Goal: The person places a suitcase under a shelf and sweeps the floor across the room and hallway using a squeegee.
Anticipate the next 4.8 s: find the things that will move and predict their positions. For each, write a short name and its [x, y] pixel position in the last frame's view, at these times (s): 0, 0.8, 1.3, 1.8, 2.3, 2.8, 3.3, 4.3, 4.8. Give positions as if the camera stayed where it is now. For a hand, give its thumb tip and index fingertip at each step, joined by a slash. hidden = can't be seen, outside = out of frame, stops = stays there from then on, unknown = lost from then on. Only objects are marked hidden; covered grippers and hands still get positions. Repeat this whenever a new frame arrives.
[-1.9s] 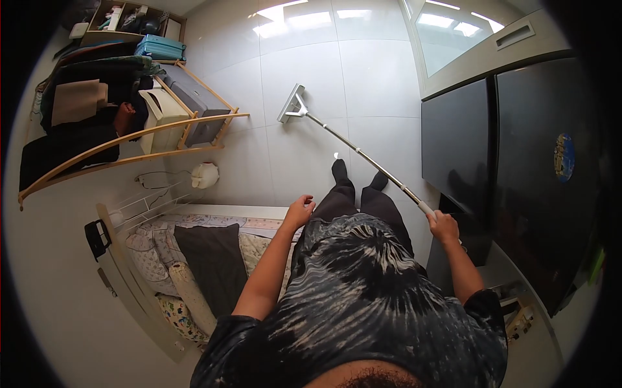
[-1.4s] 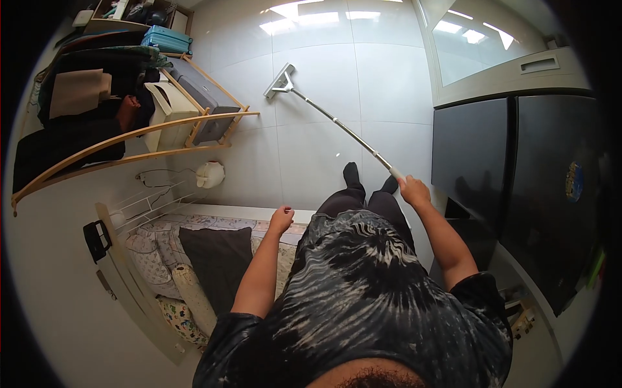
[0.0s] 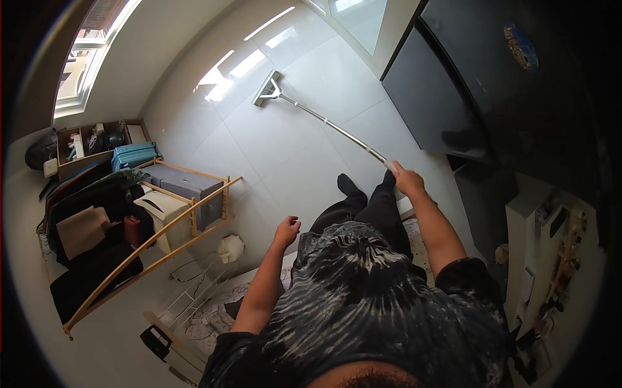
long-handled floor squeegee mop: [326, 120] [372, 124] [383, 102] [416, 146] [385, 82] [418, 154] [401, 79] [511, 214] [475, 211]
left hand: [299, 221]/[297, 218] [320, 209]/[317, 206] [334, 235]/[327, 233] [353, 203]/[347, 199] [336, 203]/[330, 201] [353, 181]/[347, 178] [411, 111]/[403, 89] [508, 215]/[503, 223] [468, 190]/[465, 201]
right hand: [398, 174]/[397, 162] [426, 205]/[429, 194] [433, 173]/[436, 165] [460, 234]/[464, 221] [427, 151]/[430, 141] [461, 246]/[466, 231] [449, 146]/[432, 116] [529, 282]/[537, 281] [512, 258]/[518, 256]

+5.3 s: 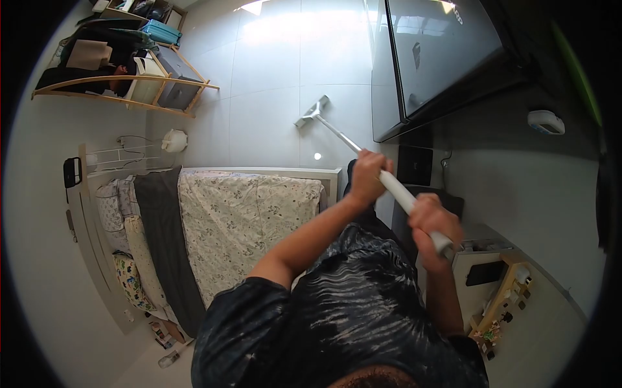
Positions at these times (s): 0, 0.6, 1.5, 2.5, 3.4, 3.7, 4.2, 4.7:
long-handled floor squeegee mop: [351, 145] [303, 143] [393, 175] [344, 127] [419, 294] [421, 303] [399, 284] [384, 301]
left hand: [391, 162]/[382, 169] [337, 152]/[329, 162] [431, 208]/[432, 203] [367, 149]/[359, 153] [416, 304]/[417, 304] [415, 314]/[417, 315] [394, 322]/[394, 319] [373, 329]/[377, 326]
right hand: [417, 230]/[425, 232] [371, 210]/[376, 205] [485, 285]/[495, 280] [387, 208]/[394, 207] [425, 366]/[431, 368] [419, 377]/[424, 377] [395, 364]/[401, 349] [375, 365]/[380, 355]

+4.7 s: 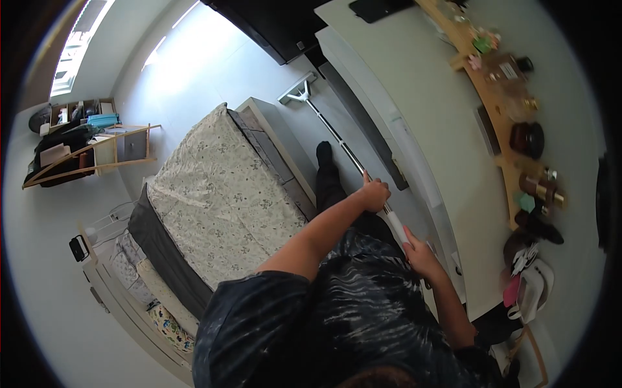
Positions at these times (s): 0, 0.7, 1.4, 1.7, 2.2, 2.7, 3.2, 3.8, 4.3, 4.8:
long-handled floor squeegee mop: [346, 147] [344, 162] [384, 215] [342, 163] [395, 233] [410, 256] [369, 191] [378, 216] [322, 177] [325, 174]
left hand: [378, 204]/[381, 198] [323, 226]/[318, 211] [333, 226]/[330, 219] [317, 245]/[313, 240] [355, 286]/[350, 279] [363, 292]/[358, 285] [343, 282]/[339, 276] [327, 248]/[325, 245] [313, 248]/[311, 243] [314, 248]/[313, 244]
right hand: [406, 244]/[407, 227] [383, 236]/[384, 224] [434, 312]/[438, 300] [392, 229]/[394, 219] [430, 304]/[432, 302] [437, 315]/[440, 306] [408, 248]/[408, 232] [421, 305]/[427, 290] [385, 278]/[379, 250] [375, 248]/[372, 231]

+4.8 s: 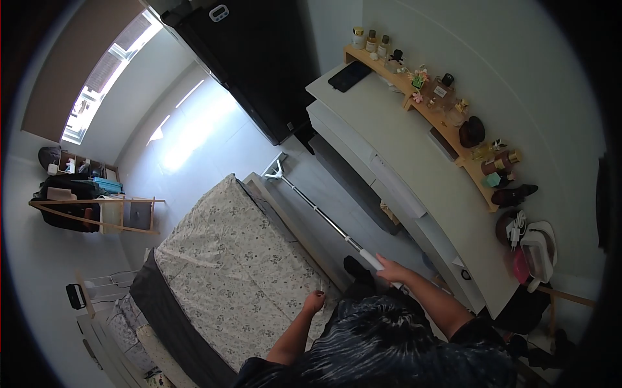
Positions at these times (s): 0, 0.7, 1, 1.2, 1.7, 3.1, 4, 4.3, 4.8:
long-handled floor squeegee mop: [327, 218] [361, 230] [324, 197] [335, 207] [344, 216] [374, 246] [440, 318] [421, 290] [423, 302]
left hand: [325, 295]/[323, 294] [329, 289]/[327, 289] [329, 288]/[326, 287] [328, 289]/[325, 288] [328, 293]/[325, 292] [342, 297]/[339, 296] [405, 341]/[400, 337] [400, 348]/[395, 345] [388, 346]/[383, 343]
right hand: [382, 273]/[376, 260] [427, 302]/[428, 287] [377, 260]/[377, 245] [394, 270]/[394, 255] [402, 279]/[402, 265] [436, 315]/[435, 299] [476, 368]/[479, 357] [451, 334]/[452, 321] [463, 355]/[465, 343]

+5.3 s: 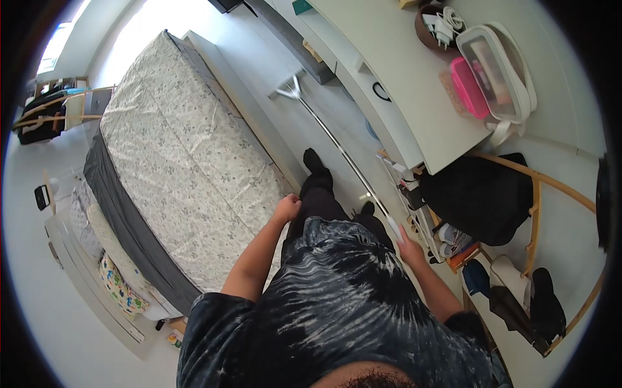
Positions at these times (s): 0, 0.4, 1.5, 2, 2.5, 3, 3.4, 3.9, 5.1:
long-handled floor squeegee mop: [343, 152] [368, 176] [337, 181] [382, 247] [315, 144] [379, 223] [375, 213] [354, 176] [408, 250]
left hand: [299, 202]/[297, 200] [331, 252]/[327, 249] [327, 292]/[324, 289] [327, 262]/[325, 258] [305, 271]/[302, 267] [320, 262]/[317, 258] [321, 262]/[318, 258] [317, 266]/[313, 262] [367, 293]/[364, 290]
right hand: [398, 243]/[402, 224] [406, 236]/[408, 221] [377, 235]/[378, 218] [424, 328]/[428, 314] [353, 193]/[353, 176] [419, 302]/[422, 289] [415, 291]/[418, 278] [394, 241]/[396, 226] [433, 290]/[435, 277]

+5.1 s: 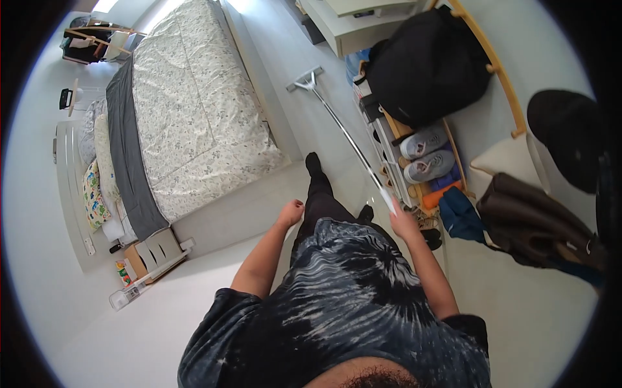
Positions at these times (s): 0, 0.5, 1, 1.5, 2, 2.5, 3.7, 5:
long-handled floor squeegee mop: [352, 142] [376, 194] [341, 154] [394, 250] [336, 222] [265, 228] [157, 258] [275, 214]
left hand: [303, 207]/[301, 206] [324, 240]/[321, 236] [317, 269]/[314, 266] [330, 250]/[328, 247] [315, 264]/[314, 262] [311, 277]/[311, 275] [270, 314]/[273, 317] outside
right hand: [392, 216]/[395, 198] [414, 276]/[417, 259] [386, 221]/[388, 203] [462, 320]/[458, 301] [440, 258]/[422, 241] [354, 222]/[332, 212] [176, 249]/[176, 243] [365, 193]/[351, 181]

